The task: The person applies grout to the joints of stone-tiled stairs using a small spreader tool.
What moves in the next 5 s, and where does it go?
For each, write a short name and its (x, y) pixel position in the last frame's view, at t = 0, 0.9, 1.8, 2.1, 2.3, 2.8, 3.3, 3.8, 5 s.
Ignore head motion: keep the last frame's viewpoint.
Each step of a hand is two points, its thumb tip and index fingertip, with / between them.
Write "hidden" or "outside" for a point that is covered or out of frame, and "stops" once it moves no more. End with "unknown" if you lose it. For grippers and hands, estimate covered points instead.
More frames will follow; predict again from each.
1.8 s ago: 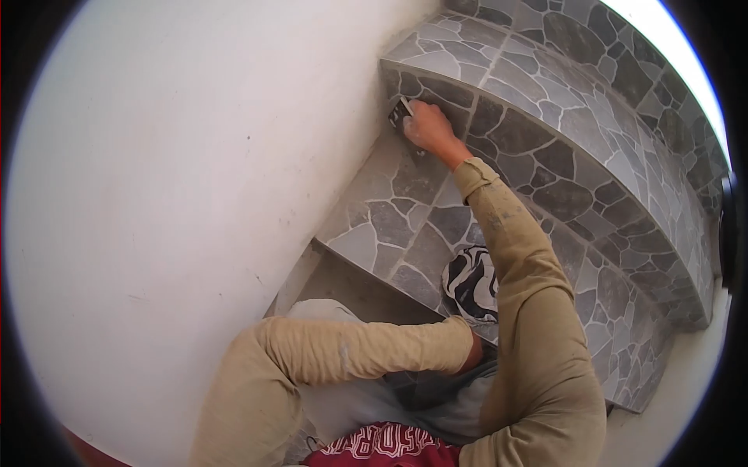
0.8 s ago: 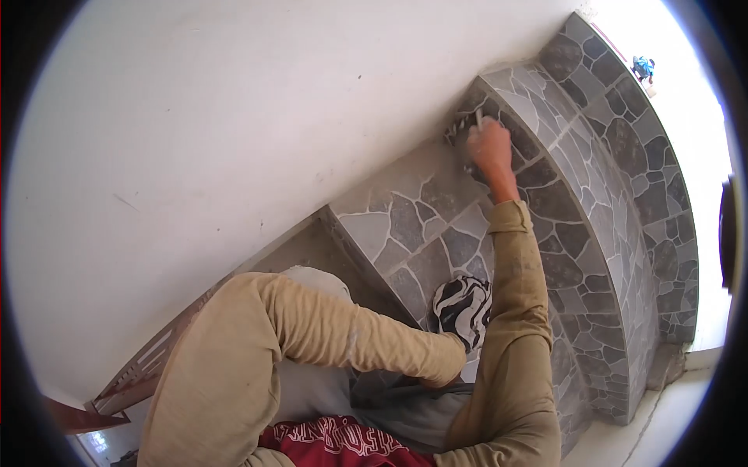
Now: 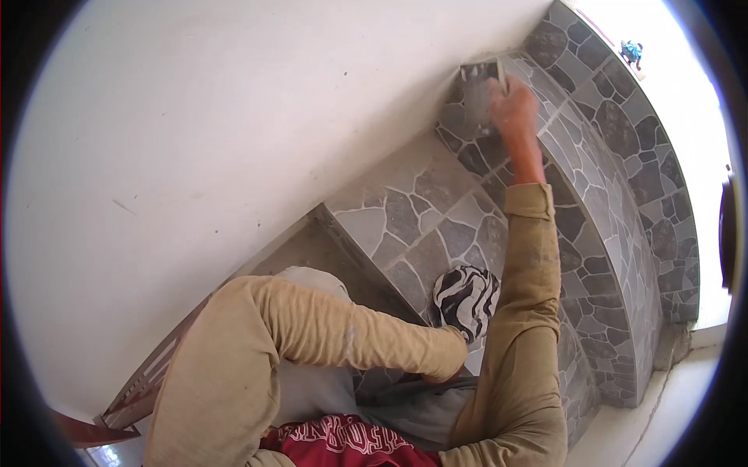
small metal spreader trowel: (480, 91) (443, 115) (459, 104) (469, 92) (472, 90) (465, 100) (461, 108) (444, 112) (441, 118)
left hand: (421, 375)/(428, 373) (380, 381)/(392, 367) unknown
right hand: (493, 80)/(503, 86) (423, 128)/(438, 120) (440, 121)/(448, 118) (452, 110)/(460, 106) (456, 108)/(463, 104) (445, 118)/(454, 113) (443, 127)/(449, 122) (424, 131)/(433, 126) (423, 132)/(434, 129)

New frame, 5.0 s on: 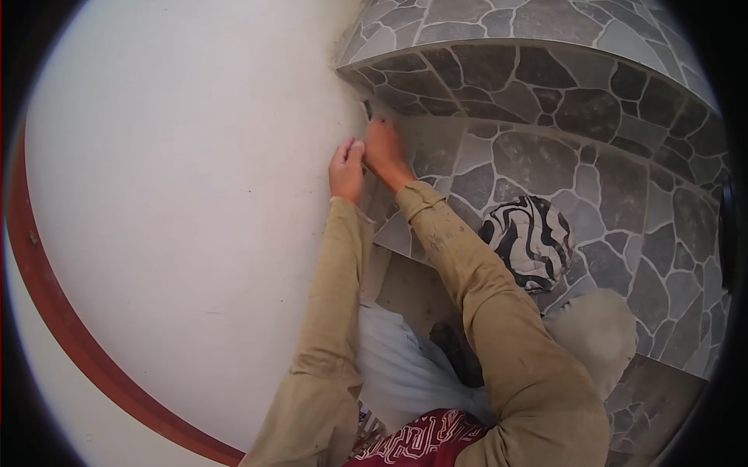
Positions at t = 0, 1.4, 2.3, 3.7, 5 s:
small metal spreader trowel: (368, 113) (342, 97) (347, 96) (358, 102) (369, 106)
left hand: (355, 142)/(355, 137) (353, 104)/(348, 102) (357, 105)/(348, 95) (366, 116)/(362, 107) (378, 113)/(373, 110)
right hand: (366, 137)/(375, 125) (349, 120)/(353, 114) (360, 121)/(356, 111) (368, 131)/(373, 130) (379, 136)/(379, 133)

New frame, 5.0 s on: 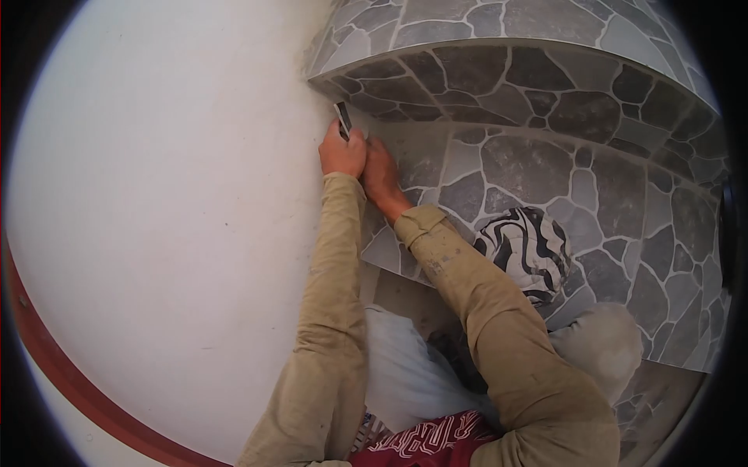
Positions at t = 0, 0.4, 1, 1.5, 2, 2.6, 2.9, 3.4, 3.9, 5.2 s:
small metal spreader trowel: (344, 120) (347, 120) (350, 120) (348, 118) (357, 120) (361, 122) (362, 121) (366, 123) (344, 117) (329, 107)
left hand: (354, 127)/(348, 124) (356, 130)/(349, 125) (358, 129)/(352, 129) (357, 127)/(350, 124) (365, 131)/(359, 128) (369, 133)/(362, 128) (369, 133)/(363, 127) (367, 133)/(361, 130) (348, 130)/(342, 127) (335, 115)/(329, 115)
right hand: (357, 151)/(357, 147) (359, 153)/(359, 149) (360, 151)/(360, 149) (357, 158)/(359, 151) (363, 159)/(367, 155) (364, 161)/(367, 159) (363, 161)/(366, 161) (360, 161)/(363, 160) (349, 157)/(351, 153) (345, 137)/(348, 134)

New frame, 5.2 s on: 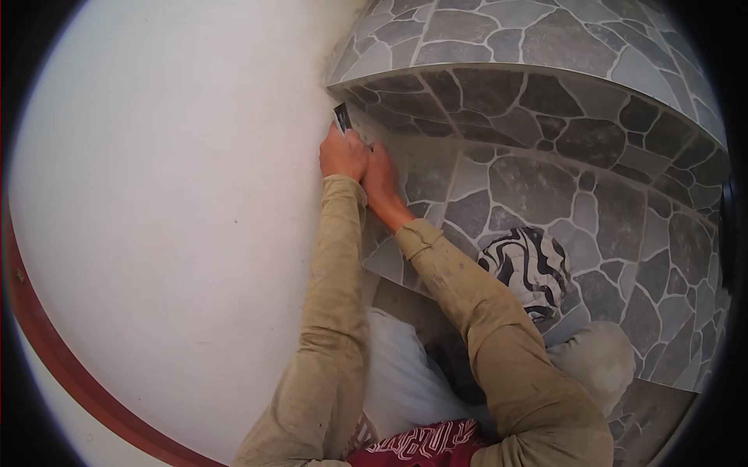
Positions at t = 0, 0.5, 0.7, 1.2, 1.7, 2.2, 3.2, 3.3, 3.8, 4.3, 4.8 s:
small metal spreader trowel: (342, 119) (355, 125) (366, 133) (363, 130) (376, 140) (378, 137) (377, 136) (376, 136) (378, 134) (368, 129) (379, 134)
left hand: (348, 128)/(342, 127) (362, 138)/(355, 130) (369, 145)/(362, 140) (373, 143)/(364, 139) (377, 151)/(370, 147) (381, 148)/(374, 147) (381, 149)/(375, 145) (379, 147)/(374, 143) (380, 144)/(371, 143) (375, 138)/(368, 131) (381, 141)/(373, 133)
right hand: (357, 149)/(360, 146) (361, 160)/(366, 162) (369, 167)/(369, 165) (366, 171)/(370, 168) (372, 176)/(373, 172) (374, 175)/(375, 170) (370, 178)/(376, 178) (372, 177)/(376, 178) (371, 175)/(374, 175) (369, 172)/(373, 170) (374, 173)/(379, 172)

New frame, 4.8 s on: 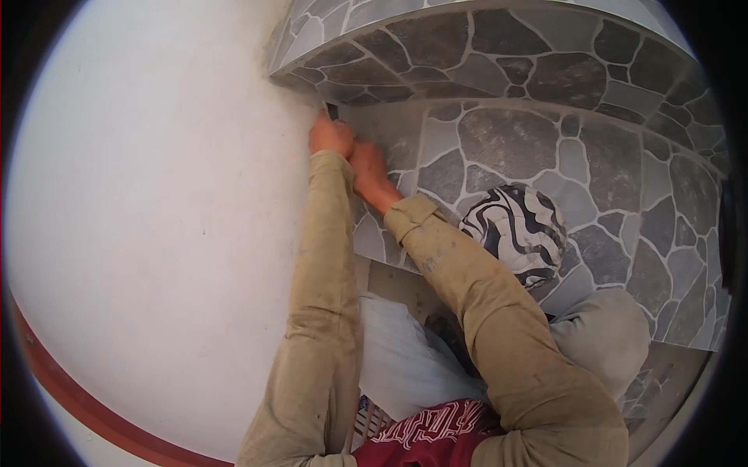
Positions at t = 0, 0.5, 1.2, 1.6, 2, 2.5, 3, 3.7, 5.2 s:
small metal spreader trowel: (332, 112) (335, 111) (341, 112) (338, 108) (347, 112) (311, 131) (359, 98) (366, 121) (347, 195)
left hand: (335, 119)/(326, 113) (340, 120)/(332, 113) (345, 122)/(337, 114) (347, 120)/(337, 112) (351, 122)/(343, 117) (327, 149)/(312, 133) (490, 354)/(501, 340) (497, 376)/(509, 368) (472, 388)/(488, 376)
right hand: (334, 154)/(340, 152) (333, 156)/(339, 155) (336, 157)/(341, 158) (341, 154)/(343, 154) (341, 157)/(347, 158) (290, 160)/(294, 171) (355, 97)/(350, 83) (381, 123)/(378, 111) (357, 192)/(355, 182)

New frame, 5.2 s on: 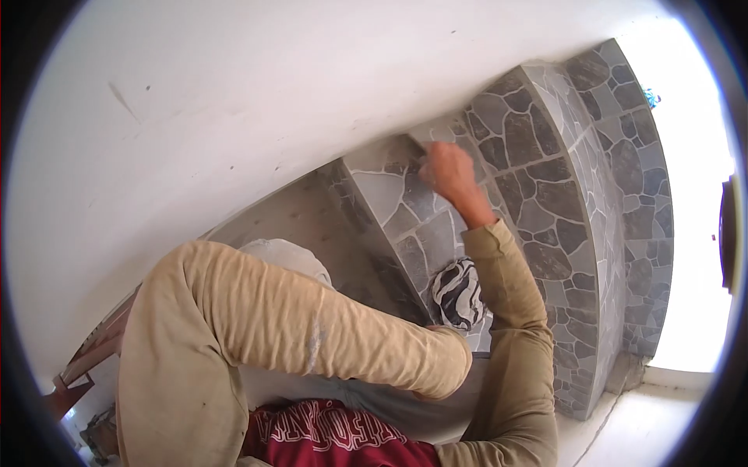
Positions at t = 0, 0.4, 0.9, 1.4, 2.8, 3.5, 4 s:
small metal spreader trowel: (416, 149) (462, 127) (431, 159) (468, 151) (468, 129) (443, 178) (510, 137)
left hand: (404, 386)/(405, 380) (396, 392)/(398, 385) (393, 395)/(401, 387) (400, 399)/(406, 388) (393, 391)/(403, 383) (399, 393)/(407, 381) (409, 373)/(413, 364)
right hand: (433, 163)/(437, 156) (472, 135)/(476, 133) (441, 176)/(442, 174) (473, 146)/(473, 152) (474, 140)/(470, 134) (446, 189)/(447, 185) (501, 139)/(502, 142)

